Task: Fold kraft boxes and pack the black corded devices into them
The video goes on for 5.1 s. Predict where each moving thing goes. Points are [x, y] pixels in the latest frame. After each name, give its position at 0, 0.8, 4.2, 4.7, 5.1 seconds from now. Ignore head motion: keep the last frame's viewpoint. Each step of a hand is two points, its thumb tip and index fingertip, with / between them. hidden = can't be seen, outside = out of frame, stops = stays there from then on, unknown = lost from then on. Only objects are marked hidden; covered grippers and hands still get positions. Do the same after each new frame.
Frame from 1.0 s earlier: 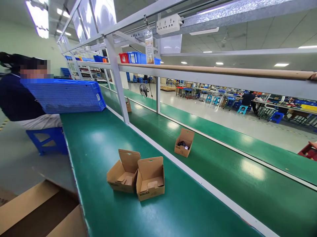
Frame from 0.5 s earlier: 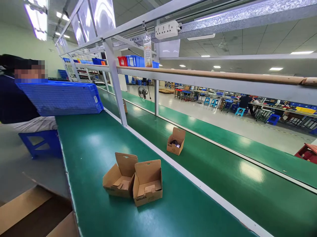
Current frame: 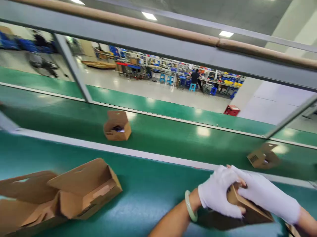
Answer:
kraft cardboard box: [245, 205] [219, 181] [200, 189] stops
black corded device: hidden [311, 162] [256, 175] [257, 188] [255, 189]
left hand: [248, 221]/[243, 187] [218, 169]/[211, 149] [249, 186]/[262, 199] [253, 181]/[253, 184] [269, 193]/[260, 181]

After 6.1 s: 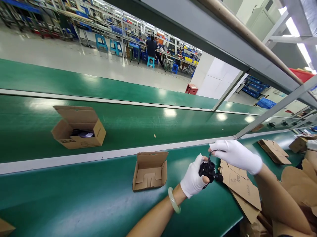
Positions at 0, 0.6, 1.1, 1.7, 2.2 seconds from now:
black corded device: [208, 171] [200, 161] [198, 160] [201, 169] [198, 164]
left hand: [207, 176]/[208, 162] [208, 172]/[200, 156] [201, 160]/[197, 149] [207, 174]/[203, 159] [199, 162]/[196, 147]
right hand: [214, 154]/[210, 157] [220, 164]/[210, 169] [205, 152]/[202, 154] [197, 151]/[200, 157] [196, 148]/[198, 153]

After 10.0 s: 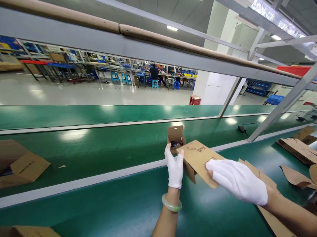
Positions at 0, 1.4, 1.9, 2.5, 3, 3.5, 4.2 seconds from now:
kraft cardboard box: [199, 161] [170, 172] stops
black corded device: [242, 129] [242, 129] [227, 118] [217, 127] [208, 153] [191, 150] [213, 162]
right hand: [218, 177]/[206, 177] [227, 136]/[231, 135] [225, 132]/[228, 132] [213, 149]/[211, 141] [226, 149]/[221, 152] [224, 179]/[221, 184] [222, 155]/[217, 158]

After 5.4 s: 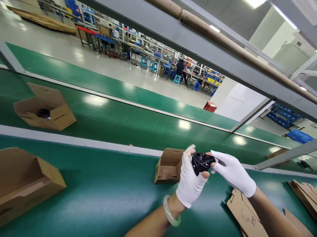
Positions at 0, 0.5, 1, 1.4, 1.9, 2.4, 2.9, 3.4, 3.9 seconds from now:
kraft cardboard box: [169, 167] [169, 165] [168, 147] [172, 132] stops
black corded device: [202, 163] [157, 167] [163, 150] [171, 134] stops
kraft cardboard box: [246, 215] [246, 215] [246, 215] [246, 215] [251, 217] [241, 192] [244, 191] [226, 189] [226, 189]
left hand: [206, 172]/[193, 151] [214, 182]/[216, 181] [228, 197]/[229, 189] [211, 192]/[208, 167] [207, 180]/[207, 166] [232, 212]/[216, 168] [222, 182]/[214, 156] [217, 185]/[207, 153] [215, 194]/[212, 175]
right hand: [209, 163]/[203, 157] [172, 166]/[169, 163] [179, 157]/[179, 156] [201, 147]/[201, 145] [239, 189]/[241, 188] [244, 162]/[243, 158] [254, 166]/[247, 155] [224, 185]/[220, 176] [245, 164]/[238, 153]

